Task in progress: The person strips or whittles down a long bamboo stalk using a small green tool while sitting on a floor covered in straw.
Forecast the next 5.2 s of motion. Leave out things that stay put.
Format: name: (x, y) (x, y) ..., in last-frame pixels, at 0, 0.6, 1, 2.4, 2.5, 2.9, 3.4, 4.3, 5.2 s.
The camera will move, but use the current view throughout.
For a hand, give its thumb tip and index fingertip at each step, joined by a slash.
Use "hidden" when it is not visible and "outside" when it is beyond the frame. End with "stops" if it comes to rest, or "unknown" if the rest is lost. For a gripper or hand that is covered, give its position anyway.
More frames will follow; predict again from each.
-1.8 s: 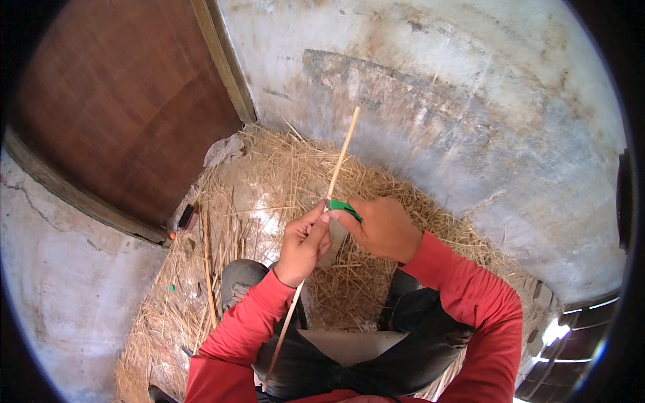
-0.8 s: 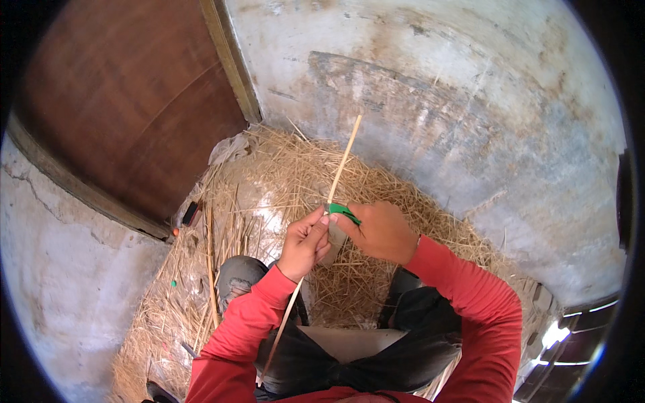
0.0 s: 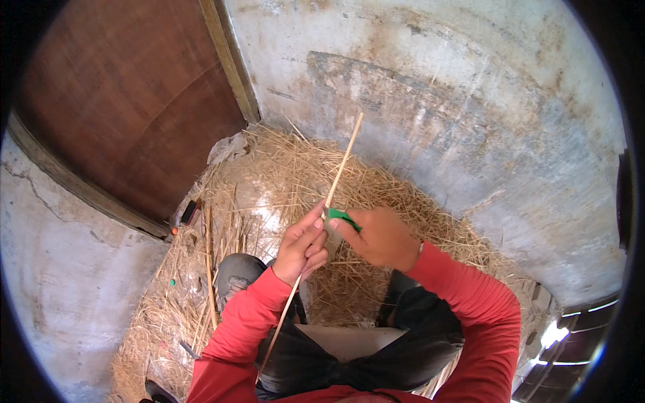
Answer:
long thin bamboo strip: (316, 235) (312, 235) (322, 244) (315, 249) (315, 250) (309, 250) (314, 260) (312, 249) (313, 241)
green utility knife: (346, 218) (410, 155) (357, 204) (341, 221) (341, 221) (334, 217) (425, 133) (340, 198) (337, 205)
left hand: (317, 223)/(326, 202) (311, 227)/(326, 210) (327, 229)/(344, 216) (335, 226)/(339, 212) (336, 226)/(341, 217) (330, 222)/(329, 219) (330, 239)/(335, 231) (321, 212)/(327, 201) (320, 217)/(326, 201)
right hand: (339, 220)/(345, 220) (405, 162)/(405, 172) (337, 213)/(336, 215) (343, 232)/(356, 229) (344, 231)/(357, 229) (345, 223)/(351, 222) (419, 142)/(428, 147) (349, 201)/(358, 198) (347, 213)/(355, 211)

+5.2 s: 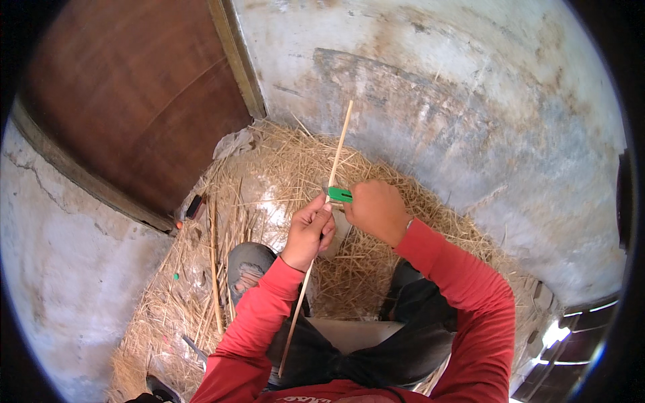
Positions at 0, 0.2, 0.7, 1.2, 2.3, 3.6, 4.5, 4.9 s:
long thin bamboo strip: (321, 230) (318, 235) (320, 248) (319, 242) (315, 246) (333, 227) (323, 237) (326, 237)
green utility knife: (345, 195) (345, 197) (428, 135) (345, 205) (349, 193) (385, 168) (372, 181) (373, 183)
left hand: (329, 206)/(334, 191) (327, 210)/(332, 195) (328, 233)/(340, 219) (321, 216)/(333, 205) (323, 223)/(335, 206) (340, 213)/(350, 195) (335, 224)/(339, 204) (336, 225)/(344, 208)
right hand: (354, 203)/(362, 202) (356, 198)/(363, 198) (429, 145)/(434, 148) (351, 213)/(361, 211) (362, 195)/(371, 195) (367, 172)/(373, 184) (358, 190)/(374, 199) (361, 189)/(380, 199)

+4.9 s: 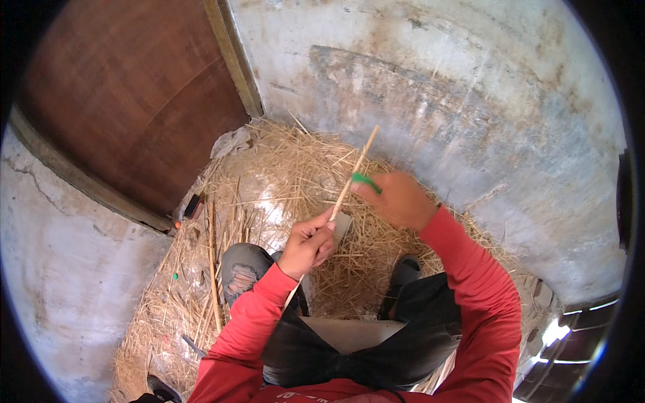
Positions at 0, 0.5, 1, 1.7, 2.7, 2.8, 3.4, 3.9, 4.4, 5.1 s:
long thin bamboo strip: (321, 238) (323, 239) (321, 238) (326, 243) (316, 245) (317, 247) (316, 253) (317, 243) stops
green utility knife: (369, 182) (364, 197) (370, 196) (395, 154) (348, 217) (358, 202) (457, 138) (354, 205) (437, 147) (367, 183)
left hand: (332, 225)/(340, 208) (334, 227)/(341, 205) (330, 224)/(339, 205) (340, 225)/(351, 210) (324, 226)/(335, 210) (326, 227)/(336, 211) (324, 240)/(340, 224) (323, 227)/(337, 214) stops
right hand: (357, 189)/(377, 199) (357, 193)/(376, 199) (360, 196)/(380, 208) (383, 155)/(398, 173) (339, 218)/(362, 228) (344, 211)/(366, 221) (448, 131)/(454, 159) (345, 208)/(362, 217) (429, 150)/(428, 161) (356, 189)/(367, 192)

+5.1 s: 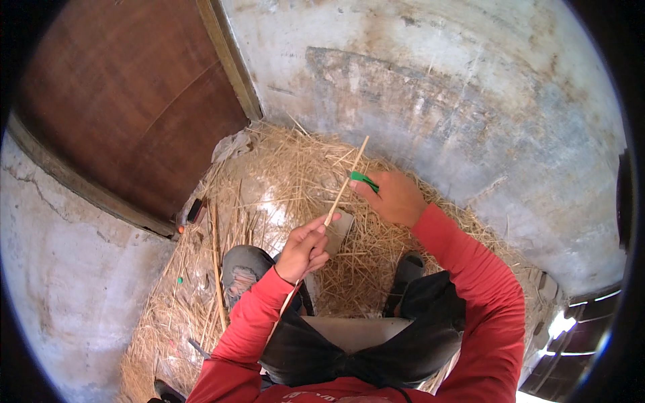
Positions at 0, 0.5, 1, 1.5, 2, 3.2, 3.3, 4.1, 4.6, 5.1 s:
long thin bamboo strip: (316, 246) (319, 247) (325, 234) (330, 235) (319, 232) (322, 233) (321, 234) (317, 244) (325, 237) (329, 238)
green utility knife: (367, 181) (441, 142) (361, 194) (378, 174) (357, 201) (354, 207) (353, 206) (355, 191) (395, 167) (365, 192)
left hand: (323, 228)/(338, 216) (321, 236)/(341, 227) (323, 230)/(344, 222) (331, 230)/(347, 220) (324, 224)/(332, 205) (323, 225)/(337, 211) (323, 225)/(336, 211) (321, 233)/(335, 220) (320, 232)/(340, 223) (327, 234)/(345, 229)
right hand: (356, 187)/(367, 190) (424, 139)/(428, 152) (336, 205)/(351, 216) (354, 180)/(366, 198) (343, 210)/(359, 216) (345, 215)/(358, 216) (346, 215)/(358, 215) (349, 195)/(368, 212) (371, 167)/(376, 177) (347, 209)/(353, 206)

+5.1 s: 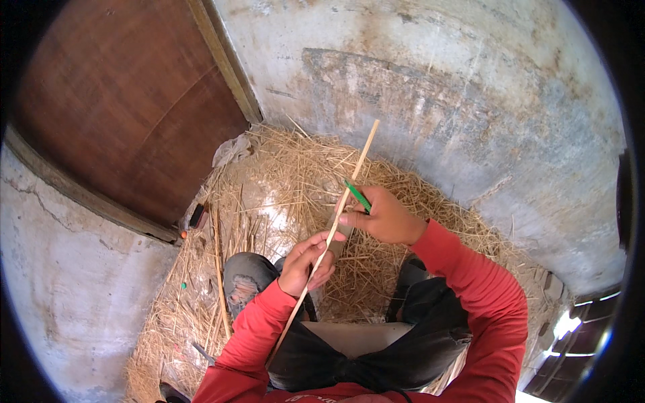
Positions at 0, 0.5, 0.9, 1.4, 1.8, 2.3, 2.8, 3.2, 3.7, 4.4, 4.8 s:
long thin bamboo strip: (326, 248) (317, 251) (315, 256) (314, 250) (311, 253) (322, 253) (320, 249) (322, 253) (322, 252) (322, 257) (313, 251)
green utility knife: (362, 199) (355, 205) (363, 187) (354, 220) (343, 223) (425, 146) (361, 192) (379, 175) (367, 198) (414, 162) (353, 207)
left hand: (323, 243)/(342, 237) (315, 240)/(334, 236) (314, 245)/(334, 241) (313, 237)/(327, 217) (311, 241)/(323, 221) (323, 247)/(336, 225) (318, 242)/(332, 223) (323, 245)/(335, 224) (321, 251)/(332, 228) (322, 250)/(337, 229) (314, 243)/(327, 221)
right hand: (343, 218)/(350, 214) (346, 209)/(364, 214) (354, 192)/(369, 196) (345, 224)/(364, 228) (334, 226)/(354, 231) (405, 145)/(404, 160) (336, 207)/(341, 217) (362, 179)/(368, 192) (358, 198)/(372, 210) (395, 160)/(398, 174) (335, 219)/(345, 222)

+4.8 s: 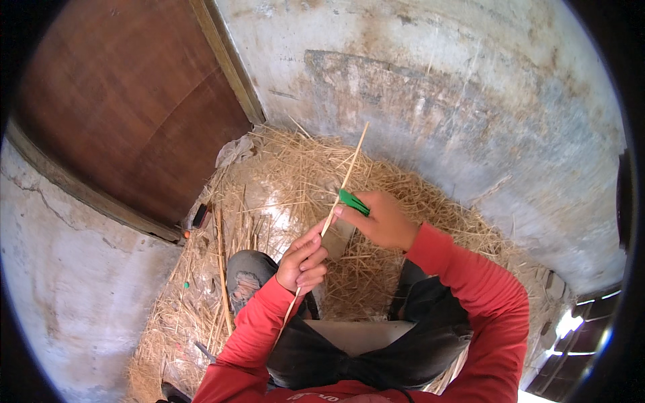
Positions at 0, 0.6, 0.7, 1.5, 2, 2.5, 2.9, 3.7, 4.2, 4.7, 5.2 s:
long thin bamboo strip: (316, 247) (314, 251) (313, 256) (315, 252) (325, 250) (318, 262) (321, 253) (328, 257) (314, 252) (319, 263) (312, 255)
green utility knife: (356, 204) (352, 208) (368, 173) (354, 210) (391, 170) (392, 167) (366, 199) (407, 169) (350, 225) (419, 142) (354, 202)
left hand: (317, 239)/(330, 218) (316, 243)/(328, 222) (319, 246)/(331, 226) (316, 246)/(327, 225) (331, 244)/(338, 218) (326, 254)/(336, 232) (323, 245)/(333, 222) (335, 252)/(344, 228) (320, 237)/(329, 219) (325, 253)/(337, 239) (315, 240)/(326, 220)
right hand: (338, 215)/(348, 218) (340, 216)/(357, 220) (369, 172)/(380, 185) (344, 214)/(361, 219) (383, 175)/(403, 190) (384, 168)/(394, 177) (363, 205)/(374, 209) (386, 171)/(388, 179) (337, 235)/(348, 232) (411, 142)/(418, 162) (342, 211)/(351, 212)

